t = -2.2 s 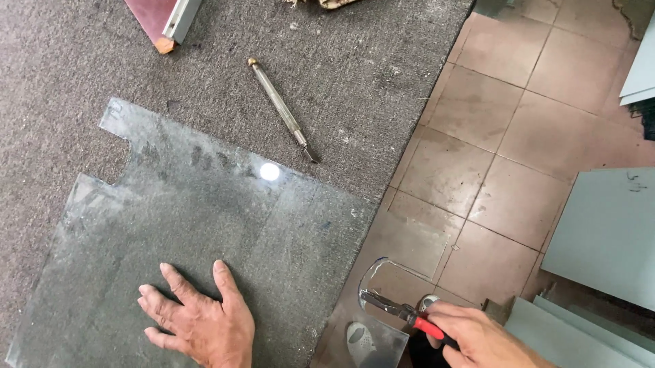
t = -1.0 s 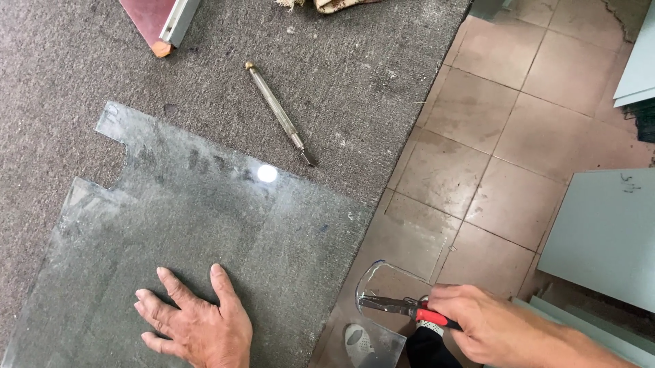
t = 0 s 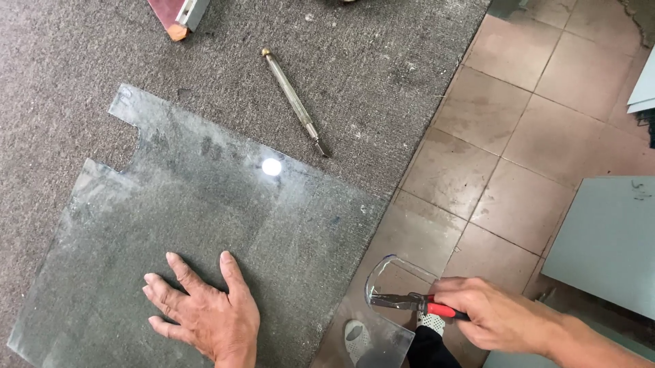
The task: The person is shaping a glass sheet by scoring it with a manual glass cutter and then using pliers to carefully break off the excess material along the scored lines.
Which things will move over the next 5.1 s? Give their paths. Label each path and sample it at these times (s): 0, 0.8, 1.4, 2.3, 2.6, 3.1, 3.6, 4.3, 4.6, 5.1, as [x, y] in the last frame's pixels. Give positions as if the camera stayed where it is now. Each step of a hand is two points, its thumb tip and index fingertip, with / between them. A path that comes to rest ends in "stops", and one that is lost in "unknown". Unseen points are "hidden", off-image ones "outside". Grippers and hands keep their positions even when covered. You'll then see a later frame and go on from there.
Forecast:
right hand: [463, 315]/[456, 323] [441, 330]/[428, 330] [448, 343]/[432, 343] [431, 344]/[425, 340] [451, 350]/[436, 349] [436, 343]/[425, 343] [439, 346]/[426, 346] [453, 346]/[425, 335] [451, 346]/[437, 344] [456, 343]/[430, 341]

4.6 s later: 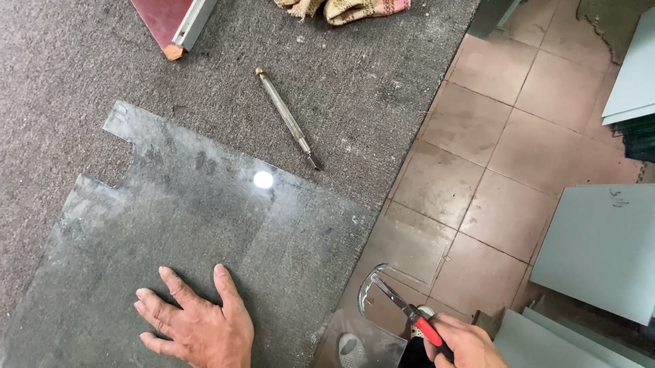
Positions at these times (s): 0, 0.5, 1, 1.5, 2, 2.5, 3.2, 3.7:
red and black pliers: [414, 317] [412, 315] [417, 315] [416, 314] [414, 314] [429, 312] [436, 311] [435, 320]
right hand: [442, 354]/[429, 352] [447, 350]/[421, 350] [440, 343]/[430, 350] [427, 342]/[426, 339] [426, 339]/[422, 336] [469, 339]/[441, 339] [479, 338]/[447, 332] [480, 357]/[461, 355]

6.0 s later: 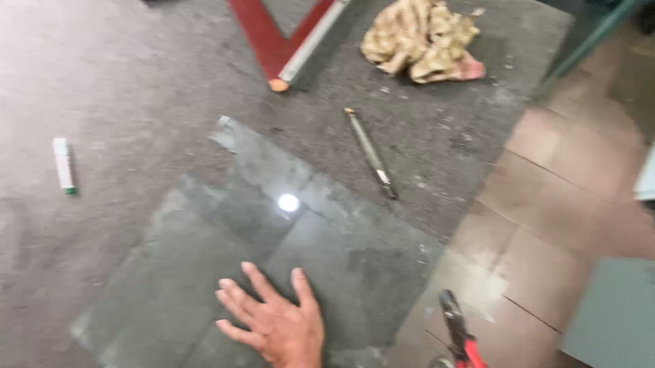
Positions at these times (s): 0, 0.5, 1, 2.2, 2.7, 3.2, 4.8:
red and black pliers: hidden [449, 327] [459, 340] [483, 153] [429, 142] stops
beige checked rag: [422, 41] [422, 41] [422, 41] [422, 41] [417, 40] [376, 136] [396, 31]

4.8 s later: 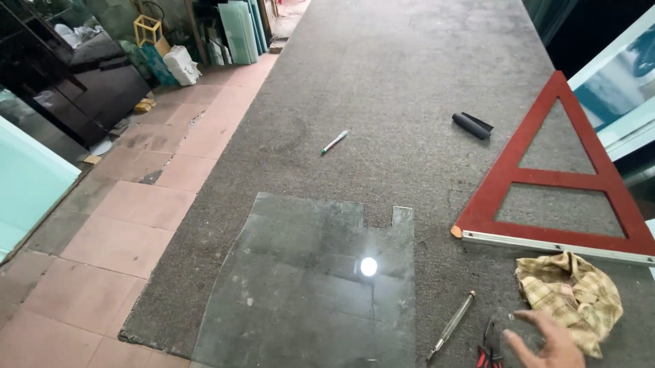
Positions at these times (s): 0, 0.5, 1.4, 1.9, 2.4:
notched glass sheet: [307, 312] [248, 330] [169, 220] [221, 212] [351, 209]

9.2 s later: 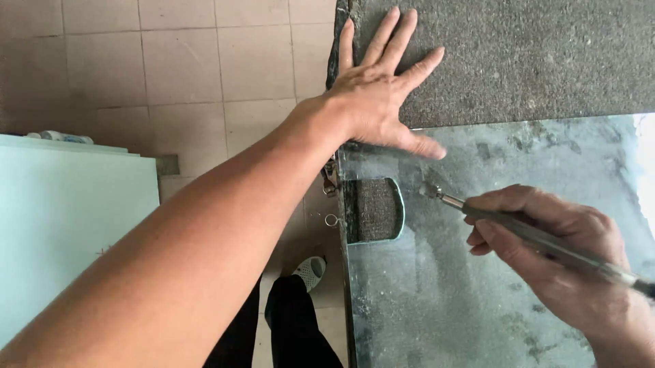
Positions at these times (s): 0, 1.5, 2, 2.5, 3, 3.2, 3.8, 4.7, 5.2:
pen-shaped glass cutter: [548, 243] [506, 249] [495, 258] [487, 264] [485, 272] [486, 278] [473, 295] [449, 331] [430, 337]
left hand: [440, 160]/[442, 48] [418, 175]/[446, 54] [418, 176]/[445, 54] [418, 175]/[445, 54] [418, 174]/[446, 54] [418, 173]/[447, 51] [417, 176]/[448, 53] [421, 180]/[451, 59] [426, 176]/[451, 59]
right hand: [481, 228]/[470, 213] [440, 221]/[457, 228] [437, 224]/[461, 241] [435, 226]/[461, 245] [436, 233]/[461, 254] [438, 237]/[462, 259] [435, 249]/[447, 275] [427, 273]/[427, 301] [421, 278]/[413, 301]

